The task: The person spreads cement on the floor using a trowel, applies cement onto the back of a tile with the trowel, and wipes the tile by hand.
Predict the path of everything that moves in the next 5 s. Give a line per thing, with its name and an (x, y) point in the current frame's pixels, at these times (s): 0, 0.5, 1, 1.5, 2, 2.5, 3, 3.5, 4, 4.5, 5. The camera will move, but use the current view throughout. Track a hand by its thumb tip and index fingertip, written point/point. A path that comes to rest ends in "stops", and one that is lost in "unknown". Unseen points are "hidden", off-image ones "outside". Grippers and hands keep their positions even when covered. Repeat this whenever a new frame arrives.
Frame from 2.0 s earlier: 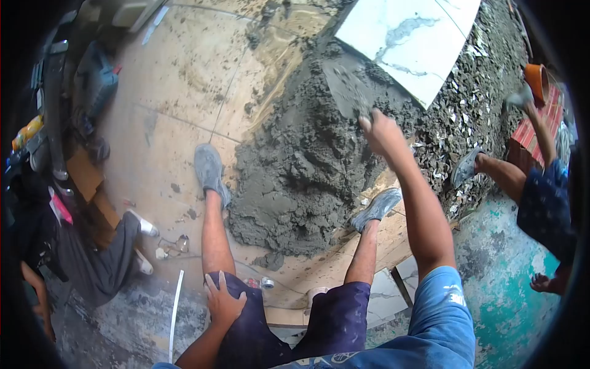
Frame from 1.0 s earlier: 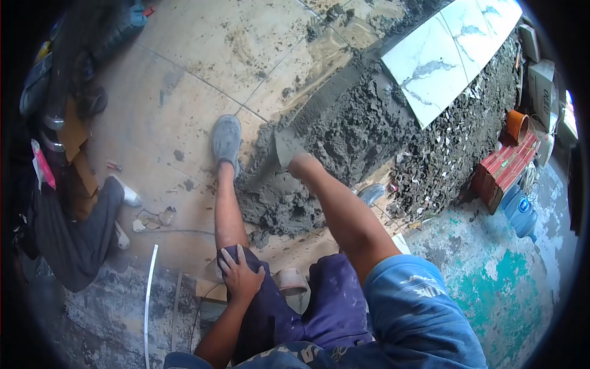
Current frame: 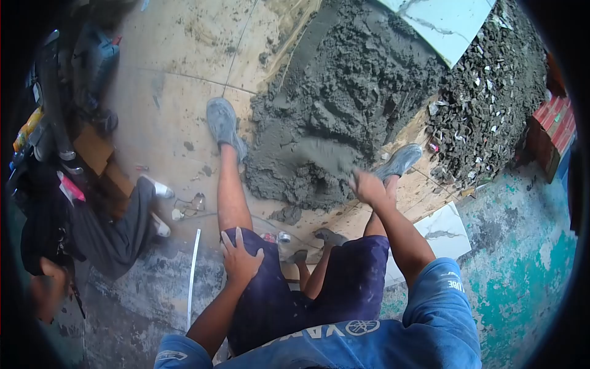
metal trowel with wooden handle: (334, 162) (319, 164) (374, 117) (360, 88) (383, 45) (352, 104) (339, 93) (337, 9) (280, 116) (314, 147) (315, 124)
right hand: (349, 179)/(355, 175) (333, 177)/(338, 174) (376, 149)/(384, 149) (381, 112)/(391, 110) (398, 62)/(401, 70) (373, 119)/(378, 134) (354, 120)/(361, 117) (353, 52)/(355, 21) (301, 149)/(305, 133) (347, 153)/(346, 150) (330, 158)/(336, 151)

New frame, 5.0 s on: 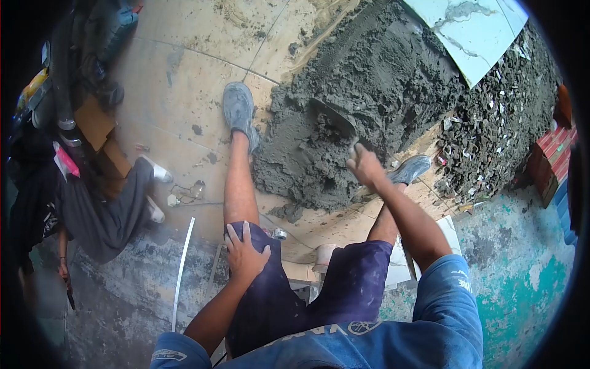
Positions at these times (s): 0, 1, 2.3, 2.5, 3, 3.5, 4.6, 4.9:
metal trowel with wooden handle: (339, 123) (284, 118) (266, 91) (291, 76) (262, 99) (371, 129) (437, 57) (412, 108)
right hand: (351, 159)/(356, 153) (263, 134)/(272, 137) (264, 115)/(270, 121) (283, 105)/(290, 110) (267, 121)/(273, 125) (365, 157)/(372, 161) (452, 88)/(453, 87) (432, 131)/(434, 131)

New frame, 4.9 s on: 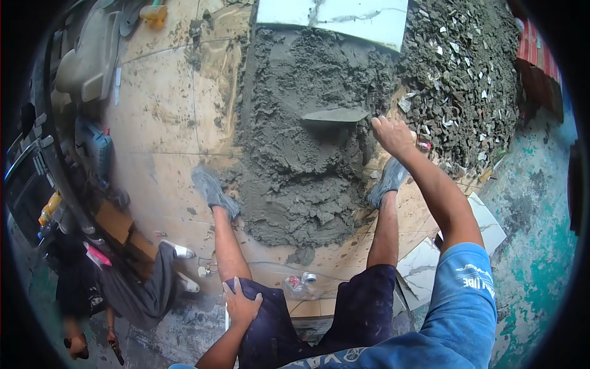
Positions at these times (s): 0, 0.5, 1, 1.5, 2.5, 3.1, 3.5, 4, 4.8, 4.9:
metal trowel with wooden handle: (341, 116) (341, 146) (307, 123) (368, 151) (265, 75) (301, 57) (276, 60) (293, 53) (296, 110) (287, 78)
right hand: (377, 126)/(378, 125) (374, 145)/(373, 140) (341, 139)/(343, 134) (358, 183)/(363, 184) (279, 96)/(271, 106) (311, 85)/(324, 95) (272, 90)/(280, 100) (316, 70)/(326, 83) (323, 110)/(339, 119) (317, 82)/(333, 96)

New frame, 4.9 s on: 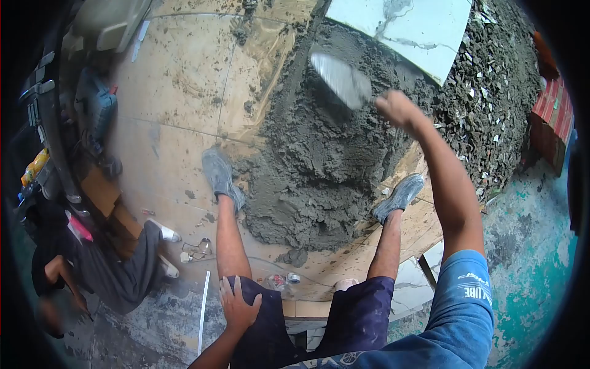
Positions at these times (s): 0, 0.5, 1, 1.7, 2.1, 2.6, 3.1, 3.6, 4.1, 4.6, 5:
metal trowel with wooden handle: (346, 83) (323, 46) (345, 64) (322, 167) (307, 165) (354, 166) (348, 217) (330, 210) (401, 179) (434, 122) (435, 145)
right hand: (375, 97)/(385, 114) (343, 55)/(359, 58) (368, 79)/(382, 95) (339, 187)/(342, 189) (319, 187)/(325, 189) (352, 195)/(356, 200) (359, 238)/(362, 238) (344, 222)/(346, 221) (411, 216)/(414, 213) (411, 141)/(416, 146) (426, 164)/(416, 167)

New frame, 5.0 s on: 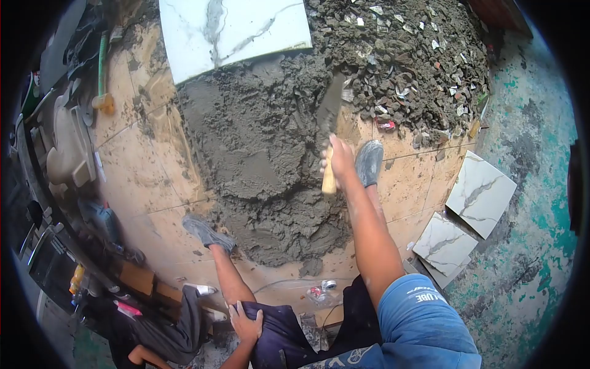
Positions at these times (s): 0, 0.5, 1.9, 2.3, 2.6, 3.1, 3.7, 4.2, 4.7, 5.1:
metal trowel with wooden handle: (330, 111) (304, 85) (216, 94) (268, 71) (285, 71) (298, 131) (323, 152) (318, 216) (320, 217) (317, 170)
left hand: (260, 313)/(236, 303) (261, 313)/(236, 302) (258, 314)/(234, 304) (257, 314)/(233, 303) (257, 313)/(233, 303) (244, 313)/(219, 304) (307, 359)/(293, 356) (339, 285)/(324, 285) (401, 283)/(387, 277) (414, 275)/(408, 267)
right hand: (331, 136)/(325, 145) (302, 108)/(299, 121) (232, 98)/(252, 100) (288, 72)/(309, 77) (314, 74)/(325, 81) (332, 153)/(339, 138) (371, 157)/(367, 142) (334, 203)/(331, 198) (351, 216)/(350, 207) (339, 159)/(338, 158)

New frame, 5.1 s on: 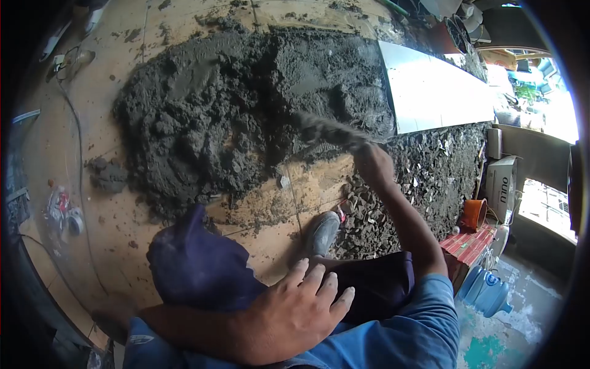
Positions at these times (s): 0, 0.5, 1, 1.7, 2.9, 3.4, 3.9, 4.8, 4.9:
metal trowel with wooden handle: (336, 134) (316, 141) (359, 148) (376, 119) (316, 94) (314, 73) (294, 56) (368, 61) (373, 60)
left hand: (325, 320)/(347, 289) (342, 283)/(351, 247) (347, 272)/(354, 237) (340, 270)/(348, 233) (321, 280)/(332, 243) (312, 273)/(320, 235) (312, 272)/(325, 231) (329, 252)/(335, 214) (331, 253)/(335, 215)
right hand: (357, 153)/(360, 151) (343, 161)/(343, 156) (382, 161)/(381, 157) (385, 144)/(380, 149) (338, 130)/(340, 132) (334, 100)/(336, 101) (312, 75)/(312, 78) (385, 82)/(384, 83) (381, 79)/(378, 82)

